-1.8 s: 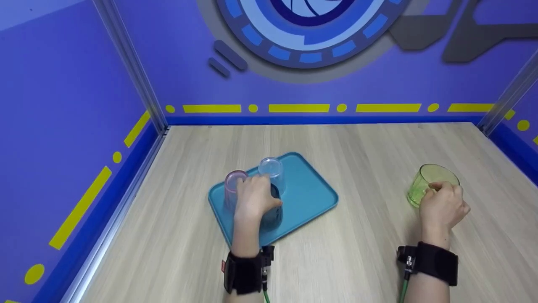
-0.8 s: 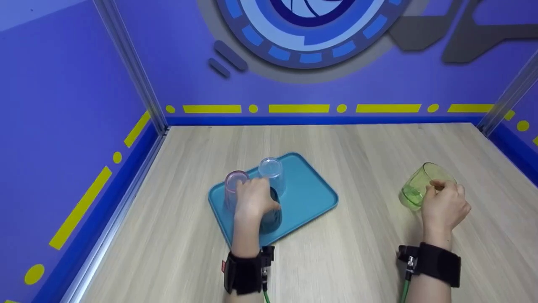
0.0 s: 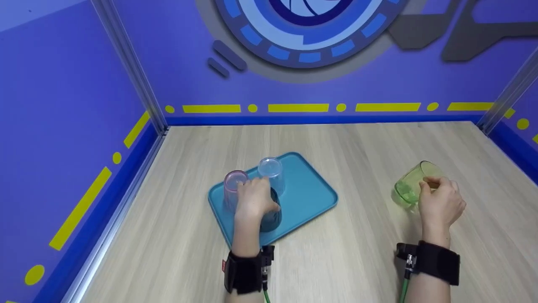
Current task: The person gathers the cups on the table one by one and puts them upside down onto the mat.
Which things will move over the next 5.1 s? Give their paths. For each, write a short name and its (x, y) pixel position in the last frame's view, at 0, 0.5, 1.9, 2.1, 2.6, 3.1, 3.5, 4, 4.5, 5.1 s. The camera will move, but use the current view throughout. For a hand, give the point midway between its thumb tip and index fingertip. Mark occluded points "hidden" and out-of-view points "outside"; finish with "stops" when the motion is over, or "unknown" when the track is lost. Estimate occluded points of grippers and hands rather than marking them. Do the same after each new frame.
green translucent cup: (418, 183) (413, 181) (406, 177) (404, 176) (401, 175) (399, 173) (396, 171) stops
left hand: (278, 198) (278, 196) (282, 180) (284, 179) (286, 179) (289, 179) stops
right hand: (428, 182) (423, 181) (417, 179) (416, 179) (414, 178) (414, 176) (411, 175) stops

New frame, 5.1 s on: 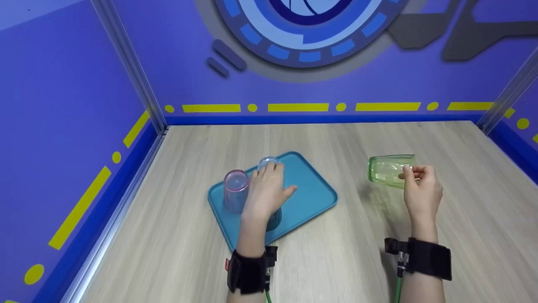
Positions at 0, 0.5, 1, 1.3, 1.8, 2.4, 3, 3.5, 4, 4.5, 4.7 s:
green translucent cup: (393, 170) (388, 169) (385, 168) (382, 167) (380, 167) (377, 166) (375, 165) (372, 164) (369, 164) (366, 164) (364, 164)
left hand: (293, 178) (294, 178) (295, 177) (296, 177) (301, 178) (306, 177) (309, 178) (312, 179) stops
right hand: (409, 171) (406, 169) (404, 169) (401, 168) (399, 168) (397, 167) (395, 166) (393, 166) (391, 165) (387, 166) (386, 166)

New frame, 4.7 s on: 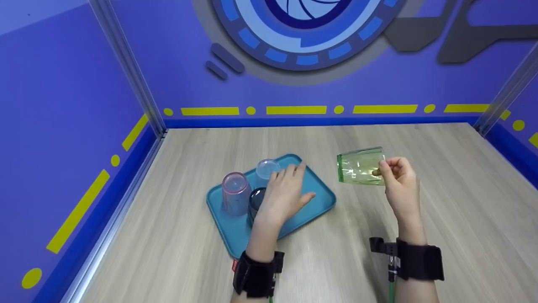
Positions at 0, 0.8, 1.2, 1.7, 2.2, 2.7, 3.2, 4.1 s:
green translucent cup: (361, 166) (354, 167) (353, 168) (349, 169) (340, 171) (337, 172) (336, 172) (331, 174)
right hand: (383, 168) (377, 168) (374, 168) (370, 169) (361, 170) (358, 171) (357, 172) (352, 173)

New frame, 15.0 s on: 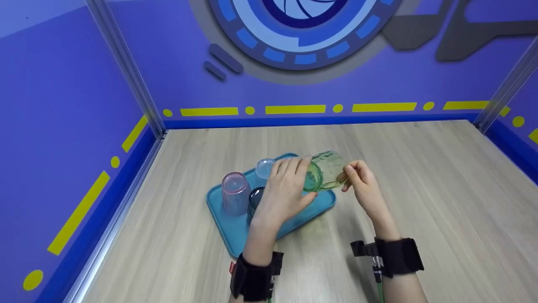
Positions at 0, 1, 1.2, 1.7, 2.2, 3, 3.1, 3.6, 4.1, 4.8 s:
green translucent cup: (323, 172) (321, 172) (321, 172) (320, 173) (320, 173) (319, 174) (318, 174) (317, 175) (315, 177) (314, 178)
right hand: (346, 172) (343, 173) (342, 173) (341, 174) (340, 175) (338, 177) (338, 177) (336, 178) (334, 179) (330, 180)

